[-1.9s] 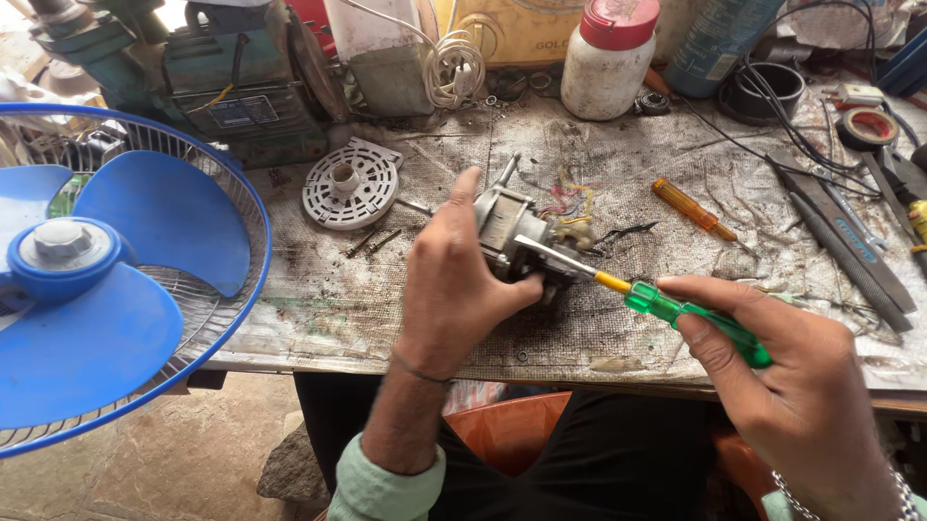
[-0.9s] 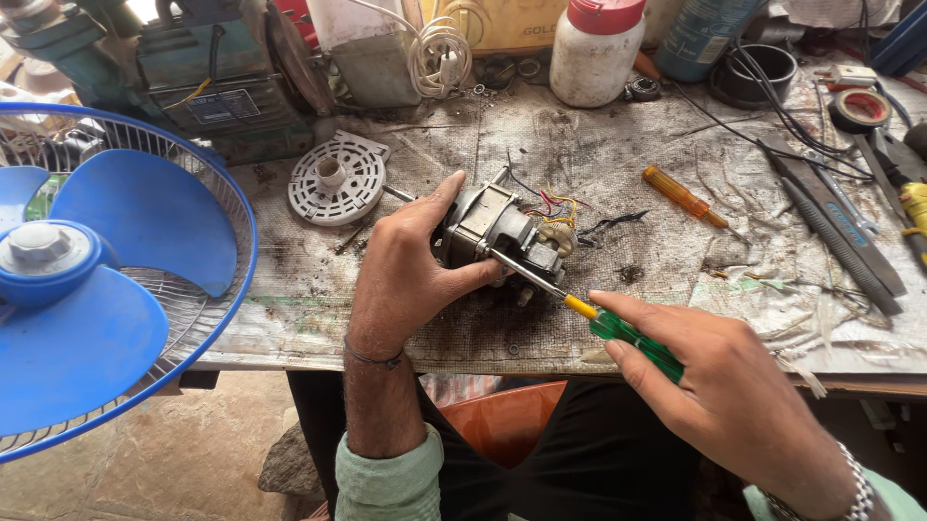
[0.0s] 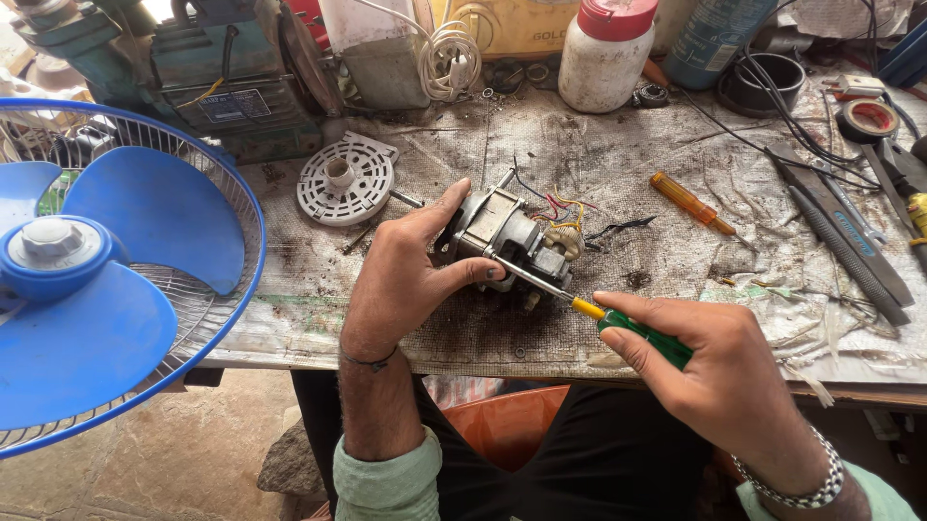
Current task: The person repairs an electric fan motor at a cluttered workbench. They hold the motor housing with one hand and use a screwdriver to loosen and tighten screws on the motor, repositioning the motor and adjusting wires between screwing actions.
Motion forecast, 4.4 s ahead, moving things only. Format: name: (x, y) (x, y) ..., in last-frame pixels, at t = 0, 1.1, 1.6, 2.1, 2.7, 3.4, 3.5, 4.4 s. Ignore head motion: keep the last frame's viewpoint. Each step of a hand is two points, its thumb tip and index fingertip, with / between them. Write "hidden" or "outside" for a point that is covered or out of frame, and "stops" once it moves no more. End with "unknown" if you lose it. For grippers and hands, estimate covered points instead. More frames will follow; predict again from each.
left hand: (504, 276)/(464, 177) (492, 272)/(480, 192) (495, 269)/(485, 191) stops
right hand: (610, 341)/(603, 297) (612, 332)/(615, 302) (624, 327)/(619, 305) (623, 332)/(620, 308) (601, 333)/(588, 293) (596, 345)/(600, 307) (599, 343)/(604, 299) (621, 339)/(619, 301)

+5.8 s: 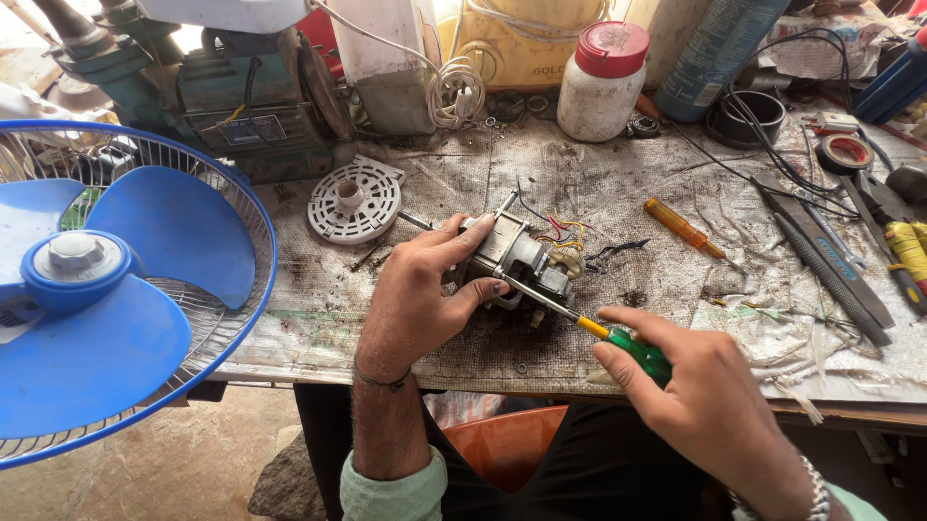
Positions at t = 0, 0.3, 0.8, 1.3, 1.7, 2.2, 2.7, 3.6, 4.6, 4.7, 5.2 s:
right hand: (600, 355)/(605, 315) (589, 352)/(602, 313) (612, 357)/(612, 328) (611, 365)/(610, 327) (616, 363)/(613, 320) (618, 363)/(616, 322) (616, 362)/(614, 318) (615, 365)/(613, 320) (600, 358)/(600, 325) stops

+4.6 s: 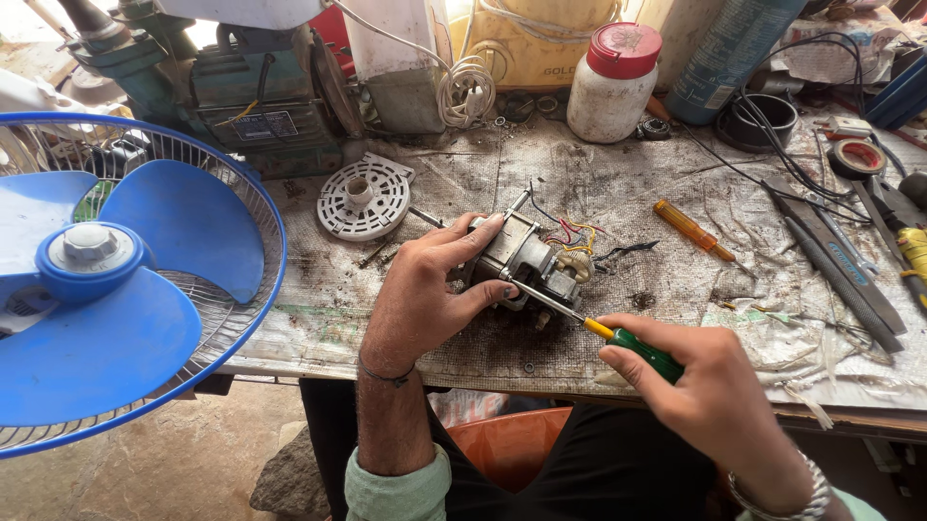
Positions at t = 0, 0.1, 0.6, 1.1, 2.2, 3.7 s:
right hand: (605, 360)/(605, 327) (604, 357)/(603, 318) (606, 358)/(604, 321) (616, 362)/(609, 328) (618, 360)/(617, 325) (615, 354)/(625, 317)

